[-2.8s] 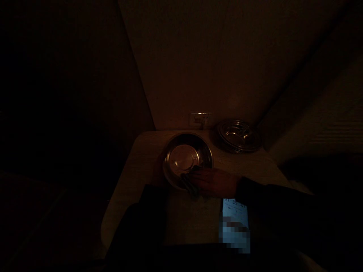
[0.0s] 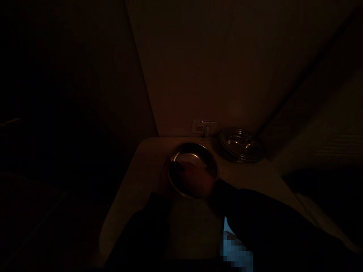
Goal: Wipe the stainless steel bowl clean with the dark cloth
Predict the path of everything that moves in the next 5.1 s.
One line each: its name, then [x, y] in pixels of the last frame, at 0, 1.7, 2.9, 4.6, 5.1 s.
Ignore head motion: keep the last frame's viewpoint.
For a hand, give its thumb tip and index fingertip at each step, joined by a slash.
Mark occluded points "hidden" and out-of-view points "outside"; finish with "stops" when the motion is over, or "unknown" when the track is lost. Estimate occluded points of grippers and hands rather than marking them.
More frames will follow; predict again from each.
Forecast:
dark cloth: [180, 174] [184, 181] [184, 160] [183, 183] [188, 162]
right hand: [181, 176]/[176, 175] [190, 185]/[184, 185] [182, 166]/[180, 164] [182, 183]/[178, 183] [191, 165]/[185, 161]

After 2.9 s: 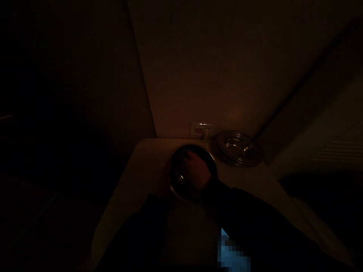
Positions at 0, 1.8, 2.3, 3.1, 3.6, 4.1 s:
dark cloth: [183, 162] [181, 185] [186, 164] [181, 180] [190, 179] [186, 158]
right hand: [180, 168]/[178, 166] [180, 185]/[175, 186] [189, 167]/[183, 163] [188, 181]/[181, 180] [191, 180]/[187, 180] [187, 156]/[184, 151]

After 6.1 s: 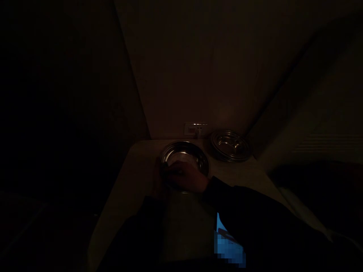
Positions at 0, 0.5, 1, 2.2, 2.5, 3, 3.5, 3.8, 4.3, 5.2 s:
dark cloth: [169, 175] [174, 184] [172, 176] [189, 173] [182, 158] [176, 168] [182, 176] [180, 157] [185, 178] [185, 157]
left hand: [157, 157]/[172, 162] [156, 156]/[165, 155] [161, 157]/[171, 156] [166, 159]/[171, 157] [165, 160]/[171, 156] [165, 160]/[172, 158] [162, 158]/[172, 161] [165, 160]/[172, 157] [163, 159]/[172, 159] [167, 162]/[170, 157]
right hand: [165, 178]/[157, 176] [176, 189]/[167, 187] [175, 179]/[165, 177] [193, 175]/[188, 177] [182, 156]/[177, 154] [179, 169]/[171, 167] [178, 181]/[172, 183] [182, 161]/[177, 159] [188, 180]/[182, 183] [185, 159]/[179, 158]

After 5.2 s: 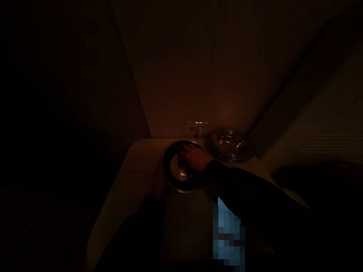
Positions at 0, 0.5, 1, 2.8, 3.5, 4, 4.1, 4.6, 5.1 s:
dark cloth: [185, 156] [181, 163] [178, 159] [162, 157] [167, 171] [173, 180] [178, 183] [197, 173] [195, 161]
left hand: [166, 162]/[170, 156] [160, 159]/[168, 157] [162, 160]/[170, 157] [156, 156]/[167, 154] [154, 157]/[169, 160] [162, 158]/[169, 159] stops
right hand: [184, 159]/[179, 158] [182, 161]/[174, 157] [179, 167]/[175, 157] [168, 162]/[158, 153] [173, 175]/[162, 171] [174, 186]/[168, 183] [179, 191]/[172, 185] [203, 184]/[189, 180] [209, 161]/[199, 155]

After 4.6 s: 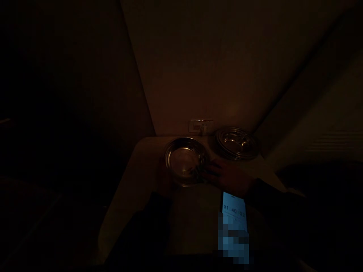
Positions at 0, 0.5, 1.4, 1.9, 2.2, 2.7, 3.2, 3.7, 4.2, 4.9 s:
dark cloth: [202, 171] [199, 159] [185, 153] [184, 152] [183, 176] [186, 157] [191, 141] [173, 172] [173, 170] [178, 154]
left hand: [168, 159]/[171, 159] [168, 158]/[172, 158] [171, 161]/[175, 159] [170, 161]/[173, 158] [171, 161]/[172, 157] [169, 161]/[172, 158] [163, 157]/[175, 159] [157, 155]/[171, 157] [160, 156]/[170, 160] [167, 159]/[171, 158]
right hand: [207, 181]/[194, 177] [214, 159]/[203, 153] [188, 153]/[182, 149] [185, 154]/[178, 147] [184, 178]/[173, 175] [186, 156]/[183, 156] [193, 146]/[187, 140] [178, 173]/[167, 169] [176, 170]/[167, 165] [178, 156]/[172, 156]

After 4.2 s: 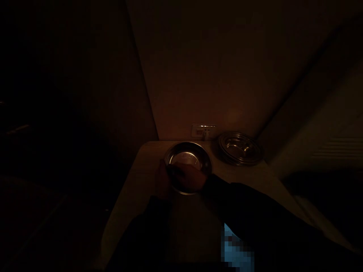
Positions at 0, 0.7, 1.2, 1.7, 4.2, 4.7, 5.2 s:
stainless steel bowl: [188, 167] [193, 172] [194, 175] [193, 171] [171, 158] [171, 166] [194, 161]
dark cloth: [175, 175] [180, 159] [192, 145] [195, 167] [187, 201] [194, 202] [194, 202]
left hand: [163, 160]/[173, 164] [170, 164]/[174, 163] [170, 163]/[175, 165] [168, 163]/[176, 166] [152, 152]/[155, 144] [141, 162]/[149, 151] unknown
right hand: [178, 175]/[170, 170] [180, 161]/[175, 161] [197, 149]/[191, 146] [199, 173]/[192, 169] [196, 204]/[184, 196] [208, 180]/[202, 178] [224, 160]/[220, 165]

